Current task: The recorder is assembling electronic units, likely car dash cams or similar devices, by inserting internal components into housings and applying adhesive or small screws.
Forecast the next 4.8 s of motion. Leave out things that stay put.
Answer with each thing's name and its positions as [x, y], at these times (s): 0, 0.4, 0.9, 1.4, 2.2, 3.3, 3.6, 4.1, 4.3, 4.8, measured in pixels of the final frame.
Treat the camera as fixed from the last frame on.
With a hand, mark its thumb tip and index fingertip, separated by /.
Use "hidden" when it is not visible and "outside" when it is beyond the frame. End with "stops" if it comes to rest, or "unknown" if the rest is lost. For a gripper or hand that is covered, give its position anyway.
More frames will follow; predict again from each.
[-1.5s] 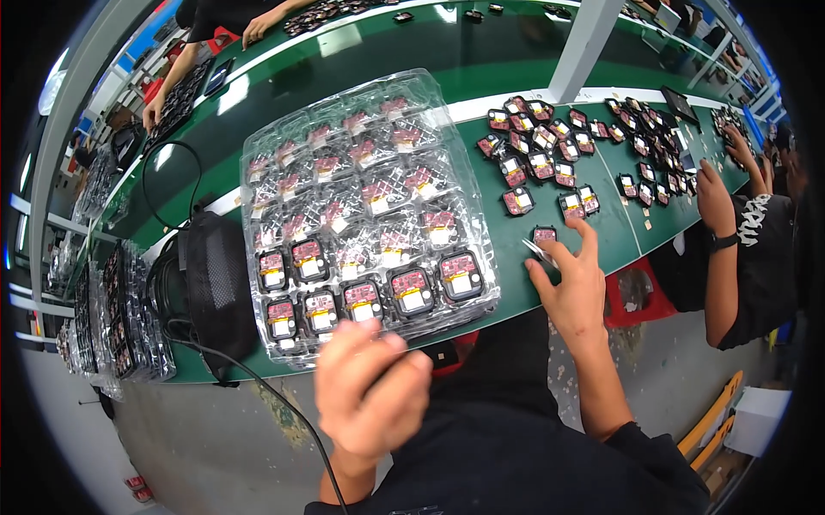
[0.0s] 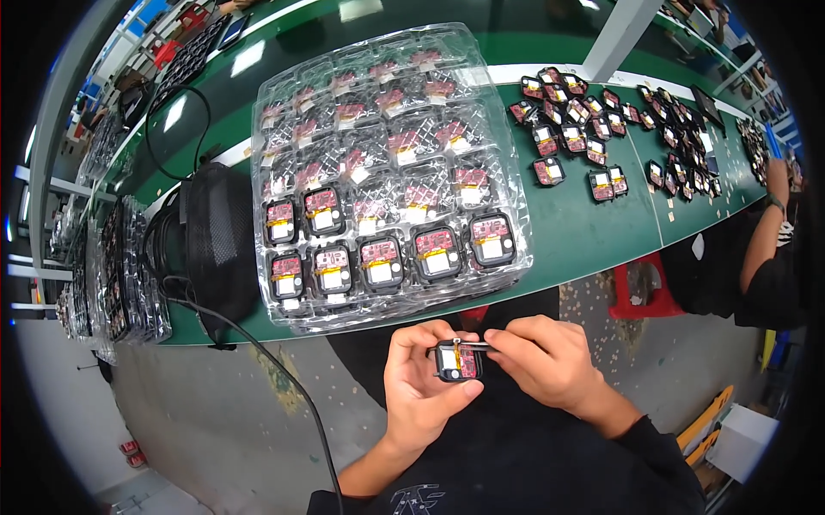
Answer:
metal tweezers: [474, 345] [474, 346] [475, 344] [477, 342] [533, 315] [569, 209] [570, 209] [567, 207] [547, 200] [592, 287]
black housing with red circuit board: [458, 360] [457, 362] [460, 361] [461, 358] [436, 371] [373, 213] [377, 200] stops
black housing with red circuit board: [548, 171] [548, 171] [548, 171] [548, 171] [548, 171] [548, 171] [548, 171] [548, 171] [547, 175] [574, 268]
left hand: [481, 389]/[431, 338] [479, 390]/[432, 342] [481, 389]/[435, 345] [480, 387]/[435, 345] [461, 397]/[405, 357] [383, 229]/[369, 199] [365, 226]/[375, 198] [368, 227]/[371, 205] [432, 278]/[444, 260] [517, 358]/[526, 339]
right hand: [495, 355]/[494, 333] [492, 351]/[490, 337] [491, 351]/[488, 336] [493, 348]/[491, 332] [527, 314]/[528, 295] [568, 212]/[571, 201] [568, 211]/[571, 201] [562, 210]/[566, 195] [539, 208]/[552, 182] [567, 263]/[577, 257]

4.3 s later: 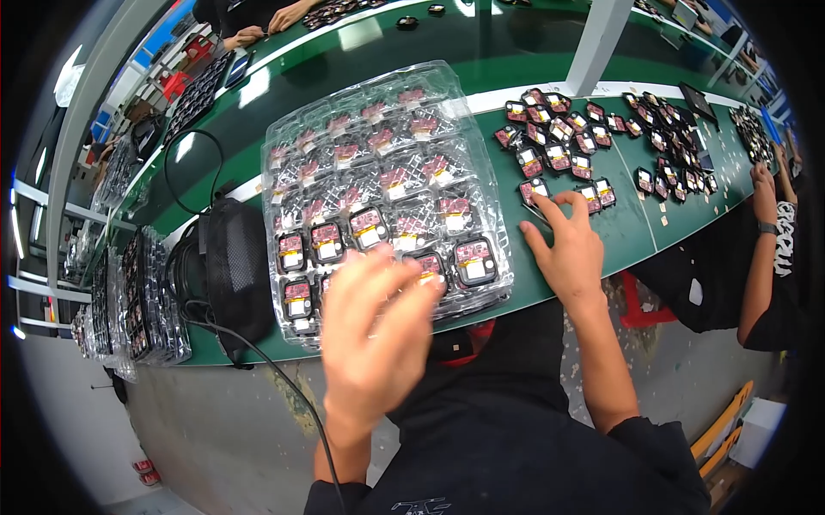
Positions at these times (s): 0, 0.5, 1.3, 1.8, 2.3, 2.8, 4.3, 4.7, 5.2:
metal tweezers: [538, 218] [581, 297] [541, 331] [512, 353] [495, 349] [491, 350] [490, 347] [509, 378] [415, 249]
black housing with red circuit board: [534, 194] [560, 281] [556, 283] [480, 363] [473, 360] [469, 359] [471, 356] [497, 373] [409, 219]
left hand: [421, 296]/[428, 279] [511, 369]/[519, 350] [522, 362]/[525, 346] [475, 390]/[479, 332] [474, 386]/[475, 333] [466, 382]/[466, 331] [475, 378]/[464, 328] [500, 376]/[479, 346] [414, 280]/[376, 240]
right hand: [530, 226]/[541, 201] [557, 276]/[565, 270] [547, 293]/[573, 257] [501, 379]/[515, 339] [507, 353]/[512, 342] [502, 357]/[510, 347] [496, 348]/[506, 341] [481, 393]/[489, 354] [440, 235]/[433, 226]

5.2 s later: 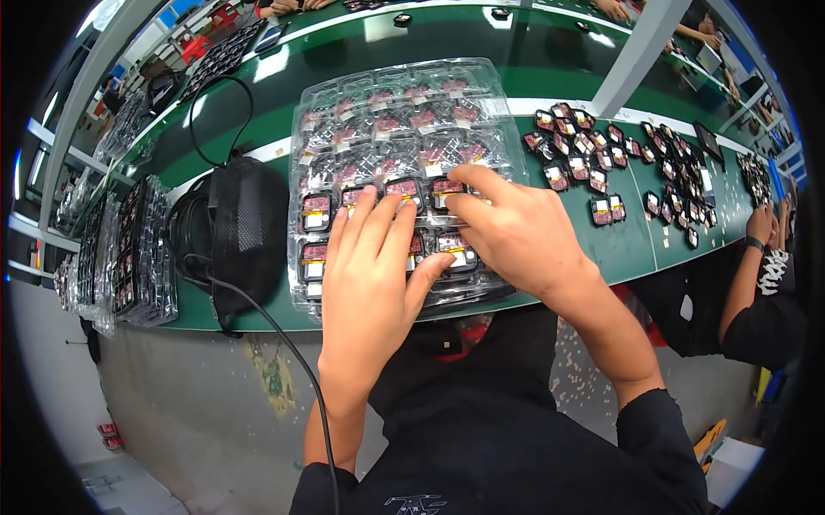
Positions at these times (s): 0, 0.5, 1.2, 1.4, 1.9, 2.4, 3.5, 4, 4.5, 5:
metal tweezers: [446, 227] [460, 228] [594, 250] [587, 259] [574, 282] [539, 376] [497, 333] stops
black housing with red circuit board: [599, 211] [599, 211] [592, 227] [584, 240] [564, 259] [521, 326] [482, 342] stops
left hand: [441, 257]/[410, 211] [437, 256]/[414, 217] [450, 270]/[435, 233] [504, 356]/[507, 346] [527, 370]/[539, 359] [513, 341]/[508, 316] [491, 367]/[472, 314] stops
right hand: [472, 216]/[466, 206] [483, 225]/[471, 212] [588, 251]/[602, 236] [572, 262]/[586, 249] [562, 279]/[574, 269] [523, 340]/[548, 340] [510, 338]/[513, 323] stops

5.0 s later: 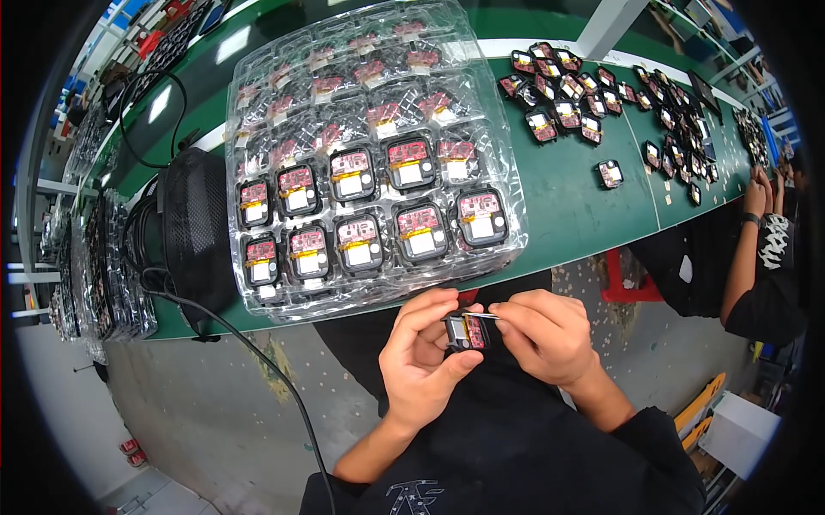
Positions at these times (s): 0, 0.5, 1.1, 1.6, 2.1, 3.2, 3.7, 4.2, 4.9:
metal tweezers: [482, 314] [482, 316] [533, 375] [488, 185] [493, 173] [485, 179] [482, 190] [604, 181] [578, 346]
black housing with red circuit board: [467, 331] [469, 329] [486, 345] [465, 154] stops
black housing with red circuit board: [610, 174] [610, 174] [610, 174] [610, 174] [610, 174] [610, 174] [610, 174] [612, 175] [530, 328]
left hand: [481, 356]/[453, 301] [483, 354]/[457, 300] [499, 351]/[470, 320] [421, 292]/[411, 273] [413, 290]/[411, 274] [414, 281]/[407, 269] [410, 281]/[407, 270] [405, 287]/[403, 274] [529, 331]/[514, 265]
right hand: [501, 322]/[498, 307] [500, 325]/[497, 312] [488, 353]/[498, 332] [488, 175]/[492, 161] [495, 177]/[477, 160] [508, 173]/[479, 160] [518, 180]/[471, 155] [595, 179]/[613, 160] [526, 367]/[541, 278]

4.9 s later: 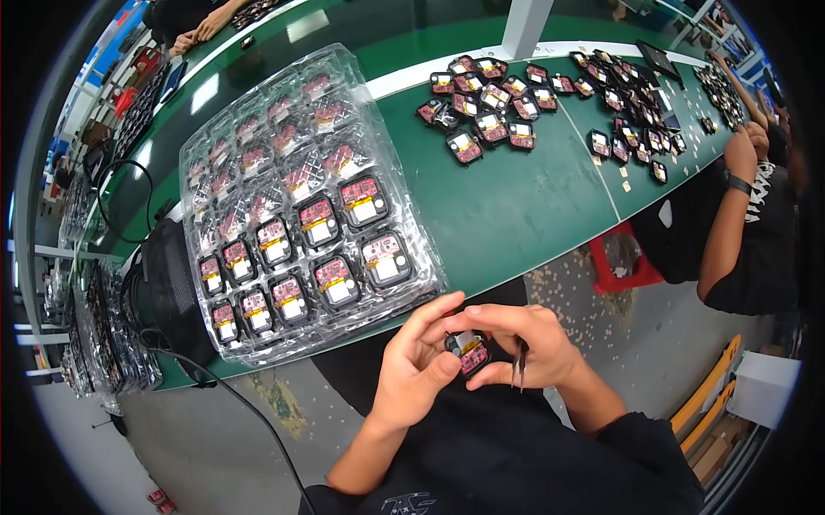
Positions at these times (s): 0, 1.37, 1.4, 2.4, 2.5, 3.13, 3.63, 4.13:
metal tweezers: [520, 366] [483, 335] [482, 335] [443, 341] [440, 340] [514, 255] [501, 204] [469, 176]
black housing with red circuit board: [468, 353] [469, 355] [468, 355] [424, 362] [422, 361] [267, 340] [207, 233] [210, 228]
left hand: [452, 360]/[451, 292] [483, 394]/[453, 324] [483, 394]/[453, 325] [443, 396]/[409, 333] [440, 395]/[406, 332] [321, 376]/[238, 324] [219, 244]/[207, 233] [208, 245]/[211, 230]
right hand: [471, 390]/[465, 306] [500, 333]/[498, 317] [499, 333]/[498, 318] [453, 348]/[451, 333] [450, 346]/[448, 331] [484, 250]/[487, 227] [494, 210]/[497, 197] [470, 181]/[473, 151]

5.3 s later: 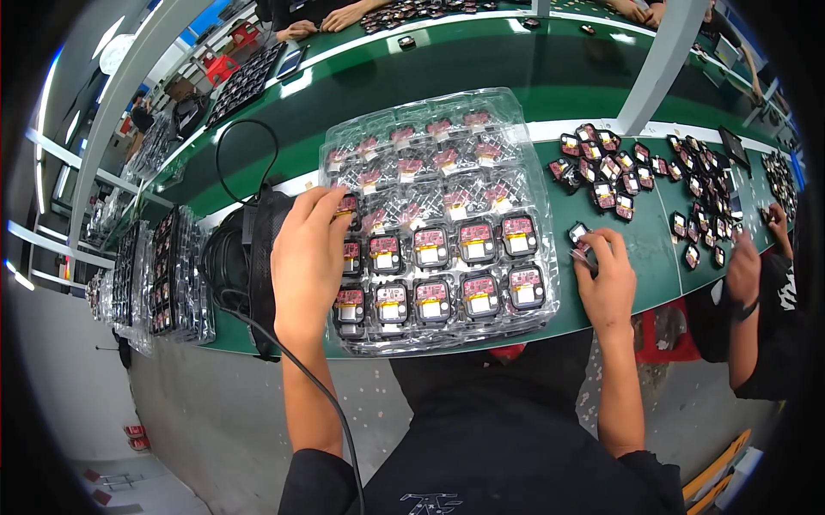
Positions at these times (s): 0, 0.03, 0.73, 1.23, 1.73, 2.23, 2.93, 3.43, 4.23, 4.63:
metal tweezers: [584, 260] [584, 260] [613, 276] [580, 392] [535, 342] [538, 345] [537, 343] [532, 341] [604, 256] [601, 255]
black housing with red circuit board: [580, 236] [580, 236] [600, 239] [530, 355] [527, 354] [531, 357] [529, 352] [526, 350] [379, 215] [384, 206]
left hand: [343, 218]/[341, 200] [343, 216]/[339, 197] [369, 229]/[354, 197] [539, 397]/[525, 317] [521, 391]/[510, 313] [533, 394]/[520, 319] [533, 388]/[520, 315] [533, 382]/[515, 312] [388, 217]/[370, 205] [378, 219]/[373, 208]
right hand: [582, 259]/[587, 240] [582, 259]/[587, 240] [596, 259]/[612, 242] [527, 398]/[567, 344] [557, 356]/[561, 334] [559, 353]/[562, 339] [556, 351]/[560, 338] [554, 352]/[553, 336] [600, 262]/[604, 251] [598, 259]/[602, 247]

